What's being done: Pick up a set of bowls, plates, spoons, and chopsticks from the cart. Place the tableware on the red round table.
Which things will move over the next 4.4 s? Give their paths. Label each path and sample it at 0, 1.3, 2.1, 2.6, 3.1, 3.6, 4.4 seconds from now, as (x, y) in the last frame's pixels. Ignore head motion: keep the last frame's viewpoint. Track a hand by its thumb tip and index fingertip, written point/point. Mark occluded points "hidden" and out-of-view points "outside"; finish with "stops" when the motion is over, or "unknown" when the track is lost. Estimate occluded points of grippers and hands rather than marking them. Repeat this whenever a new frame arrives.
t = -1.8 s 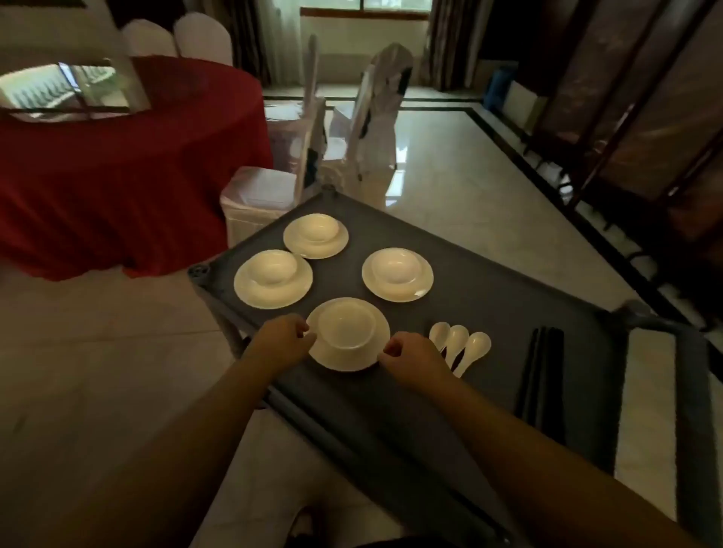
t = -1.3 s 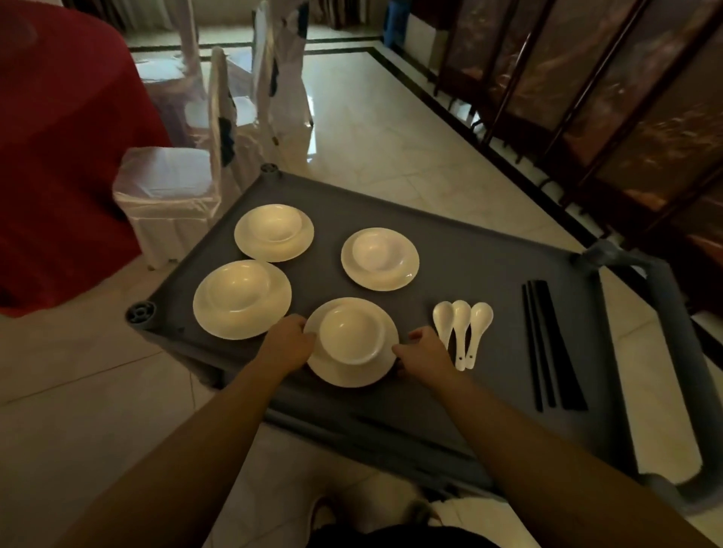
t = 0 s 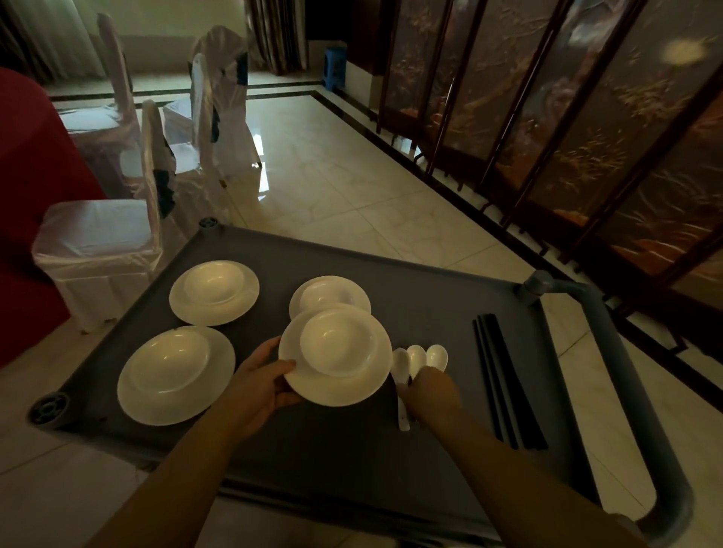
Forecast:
white plate with bowl: (336, 353) (403, 354) (400, 357) (357, 362) (265, 447) outside hidden
white ceramic spoon: (417, 364) (503, 372) (487, 387) (446, 326) (338, 352) outside hidden
pair of black chopsticks: (491, 382) (492, 383) (498, 368) (441, 290) (307, 321) outside hidden
left hand: (295, 364)/(293, 340) (365, 356)/(364, 326) (359, 363)/(358, 333) (312, 373)/(310, 347) (203, 509)/(192, 471) outside unknown
right hand: (404, 386)/(414, 395) (506, 397)/(509, 400) (492, 406)/(498, 410) (438, 344)/(438, 356) (315, 386)/(321, 397) outside unknown

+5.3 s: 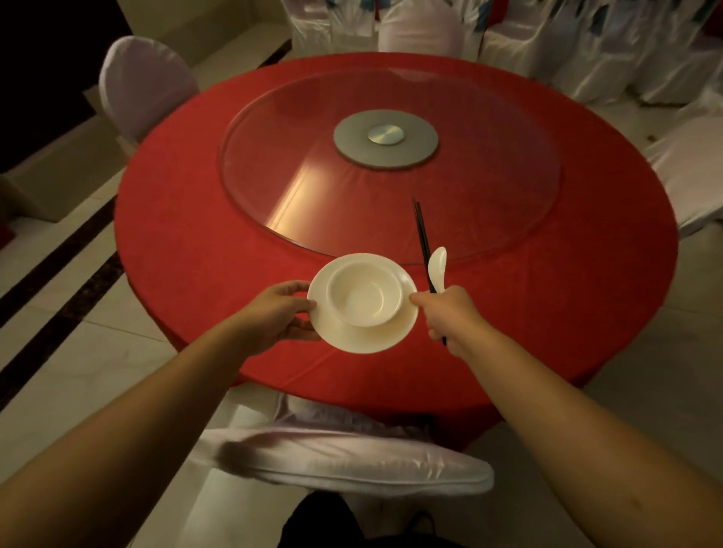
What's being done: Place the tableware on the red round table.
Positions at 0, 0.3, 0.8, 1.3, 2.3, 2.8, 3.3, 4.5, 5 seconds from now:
white plate with bowl: (364, 302) (358, 295) (359, 321) stops
white ceramic spoon: (437, 270) (429, 276) (417, 309) (413, 317) (417, 309) (414, 318) (422, 331) (409, 347) (415, 313)
pair of black chopsticks: (427, 260) (422, 265) (411, 290) (408, 296) (405, 300) (402, 303) (394, 315) (387, 328) (386, 329)
left hand: (314, 308)/(319, 291) (312, 295)/(321, 280) (319, 320)/(327, 307) (320, 323)/(330, 306) (389, 353)/(388, 360) (398, 359)/(398, 361) (392, 368)/(394, 372) (387, 376)/(390, 376) (320, 331)/(316, 336)
right hand: (415, 300)/(421, 304) (406, 300)/(410, 304) (403, 327)/(403, 333) (402, 336)/(398, 340) (399, 309)/(380, 320) (399, 314)/(378, 319) (399, 338)/(397, 350) (387, 357)/(389, 363) (394, 329)/(394, 331)

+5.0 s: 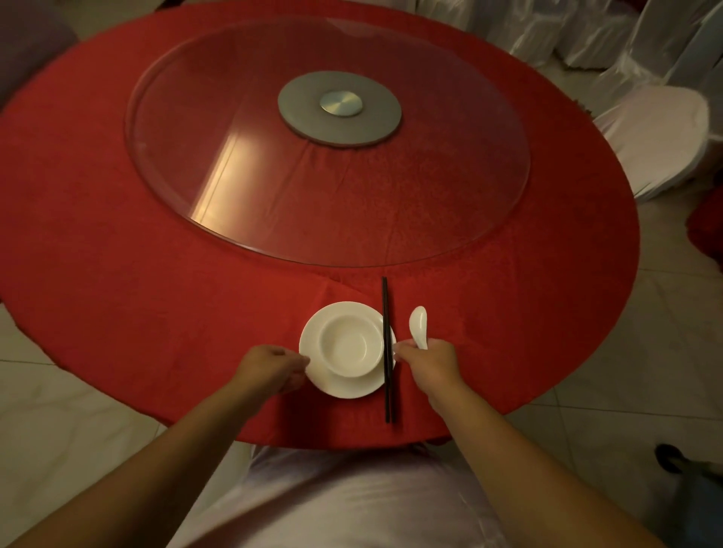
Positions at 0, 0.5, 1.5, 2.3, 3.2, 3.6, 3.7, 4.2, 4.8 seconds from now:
white ceramic spoon: (419, 328) (398, 324) (419, 370) (411, 371) (419, 368) (411, 325) (392, 319) (352, 350) (349, 347)
left hand: (309, 364)/(305, 371) (315, 351)/(313, 346) (386, 405)/(386, 404) (387, 413)/(388, 404) (385, 410)/(380, 413) (308, 365)/(304, 372) (302, 351)/(303, 356) (314, 351)/(316, 343) (319, 354)/(317, 345)
right hand: (397, 349)/(397, 352) (381, 348)/(382, 347) (395, 393)/(399, 395) (392, 398)/(396, 400) (400, 383)/(402, 393) (425, 339)/(418, 354) (415, 337)/(406, 351) (372, 342)/(369, 344) (369, 339)/(375, 328)

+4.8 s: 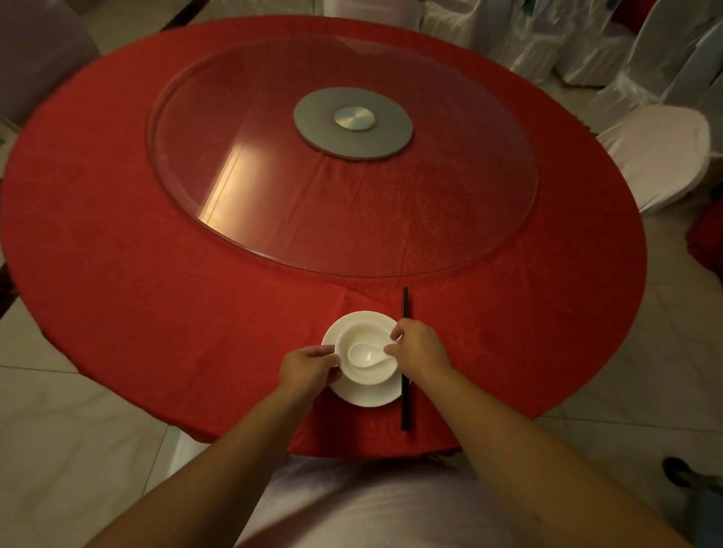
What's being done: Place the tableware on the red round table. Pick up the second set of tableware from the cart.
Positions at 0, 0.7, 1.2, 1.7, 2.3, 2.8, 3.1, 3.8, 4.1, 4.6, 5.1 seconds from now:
left hand: (338, 363)/(337, 353) (328, 342)/(325, 342) (436, 345)/(433, 335) outside outside outside outside outside outside outside outside
right hand: (388, 348)/(393, 337) (404, 335)/(411, 336) (501, 378)/(508, 373) outside outside outside outside outside outside outside outside

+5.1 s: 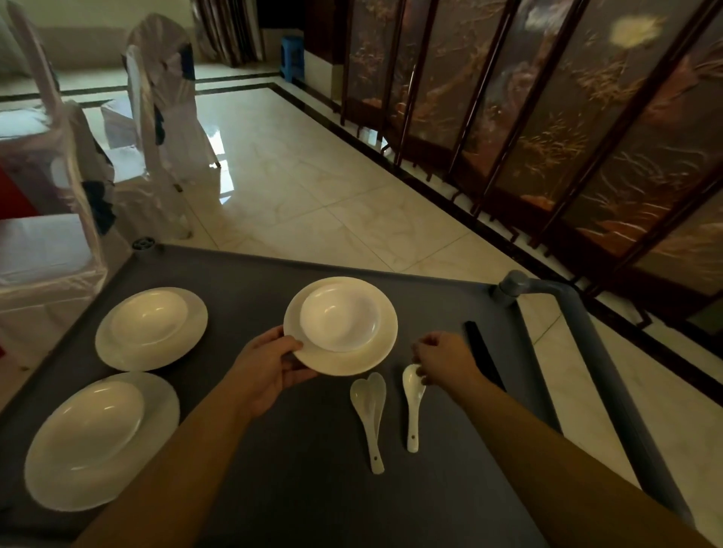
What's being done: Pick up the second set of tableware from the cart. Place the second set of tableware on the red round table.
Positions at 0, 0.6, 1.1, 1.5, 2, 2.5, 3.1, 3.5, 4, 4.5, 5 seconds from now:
white plate with bowl: (340, 324) (341, 334) (354, 332) (376, 338) (372, 341) (372, 346) (334, 361) (270, 493) outside hidden hidden
white ceramic spoon: (413, 400) (412, 394) (452, 360) (500, 381) (496, 385) (496, 387) (454, 337) (398, 385) outside hidden hidden
pair of black chopsticks: (482, 355) (482, 355) (482, 355) (482, 355) (492, 393) (492, 392) (443, 310) (360, 364) outside hidden hidden
left hand: (303, 344)/(304, 324) (303, 352)/(302, 331) (317, 351)/(319, 331) (337, 353)/(340, 334) (334, 358)/(336, 338) (332, 362)/(334, 343) (290, 396)/(287, 371) outside unknown
right hand: (416, 343)/(414, 349) (399, 406)/(415, 411) (452, 379)/(457, 382) (494, 411)/(506, 408) (499, 413)/(511, 412) (494, 407)/(507, 409) (442, 349)/(443, 356) (360, 418)/(369, 421) outside unknown

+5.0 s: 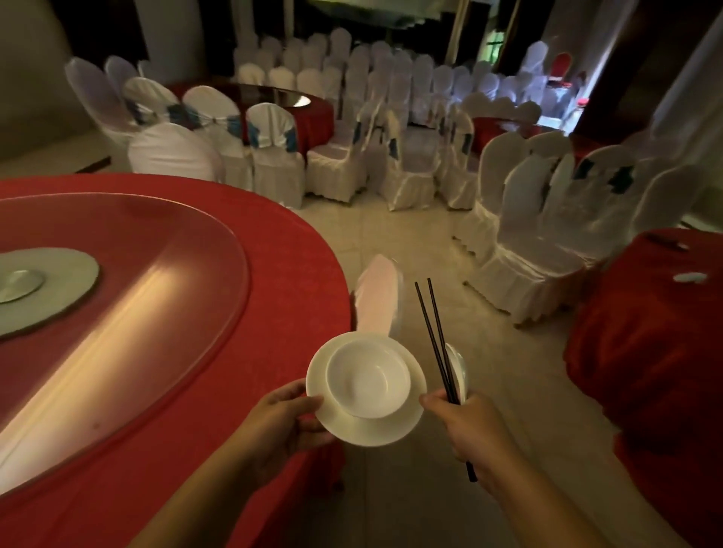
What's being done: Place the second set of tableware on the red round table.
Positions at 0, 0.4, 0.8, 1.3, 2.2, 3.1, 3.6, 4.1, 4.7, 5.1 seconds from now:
white plate with bowl: (366, 386) (377, 291) (358, 248) (320, 244) (310, 290) (307, 307) (308, 304) stops
white ceramic spoon: (456, 373) (422, 269) (384, 225) (331, 219) (295, 267) (299, 284) (298, 283) (298, 279) (304, 259) (317, 261)
pair of black chopsticks: (444, 367) (419, 258) (383, 215) (333, 207) (310, 236) (302, 260) (302, 254) (303, 252) (323, 229) (329, 244)
left hand: (321, 403)/(330, 385) (345, 312)/(344, 302) (335, 273)/(330, 266) (304, 273)/(300, 267) (312, 319)/(302, 321) (307, 332)/(294, 337) (303, 329)/(293, 333) (296, 322)/(290, 330) (341, 268)/(337, 273) (348, 284)/(348, 282)
right hand: (424, 398)/(428, 403) (411, 292)/(415, 295) (380, 246)/(383, 246) (335, 240)/(338, 240) (312, 282)/(314, 278) (311, 297)/(314, 296) (310, 296)/(311, 296) (304, 289)/(307, 292) (305, 266)/(315, 281) (321, 273)/(327, 281)

